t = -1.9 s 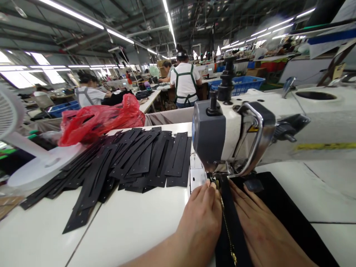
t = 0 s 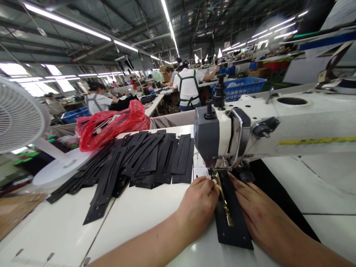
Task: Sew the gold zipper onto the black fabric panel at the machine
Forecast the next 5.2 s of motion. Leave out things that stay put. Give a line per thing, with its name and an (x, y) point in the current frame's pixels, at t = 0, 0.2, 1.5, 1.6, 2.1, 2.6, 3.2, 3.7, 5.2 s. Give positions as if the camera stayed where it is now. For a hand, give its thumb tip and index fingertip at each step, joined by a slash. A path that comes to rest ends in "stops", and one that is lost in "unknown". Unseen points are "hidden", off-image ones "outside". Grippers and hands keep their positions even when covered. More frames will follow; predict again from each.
black fabric panel with gold zipper: (233, 200) (232, 197) (230, 191) (230, 189) (229, 184) (227, 181) (228, 187) (232, 187) (229, 179)
left hand: (220, 193)/(222, 190) (220, 192)/(222, 190) (220, 195)/(224, 190) (220, 194)/(223, 190) (215, 194)/(224, 189) (211, 198)/(218, 193) (216, 194)/(223, 195) (215, 203)/(223, 199) (214, 187)/(219, 186)
right hand: (240, 202)/(221, 185) (237, 197)/(219, 182) (246, 219)/(227, 219) (244, 215)/(226, 215) (232, 201)/(221, 195) (234, 180)/(226, 182) (229, 171)/(228, 179) (236, 214)/(233, 223) (230, 189)/(224, 195)

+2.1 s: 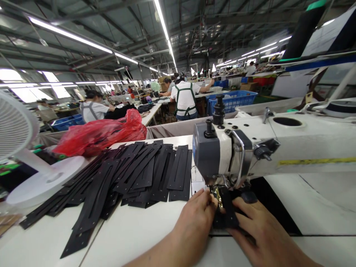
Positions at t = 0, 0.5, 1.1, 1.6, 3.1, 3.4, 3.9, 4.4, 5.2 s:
black fabric panel with gold zipper: (229, 202) (227, 198) (228, 205) (233, 206) (229, 197) (226, 195) (225, 193) (226, 189) (224, 192)
left hand: (215, 214)/(224, 208) (211, 218)/(218, 212) (216, 214)/(224, 215) (216, 226)/(224, 220) (213, 206)/(218, 203) (213, 202)/(216, 204) (212, 203)/(216, 201) stops
right hand: (233, 223)/(222, 215) (234, 197)/(226, 199) (228, 186)/(228, 195) (239, 240)/(236, 249) (230, 208)/(224, 214) (230, 206)/(221, 210) (230, 204)/(225, 210) (235, 198)/(220, 195) (237, 200)/(222, 201)

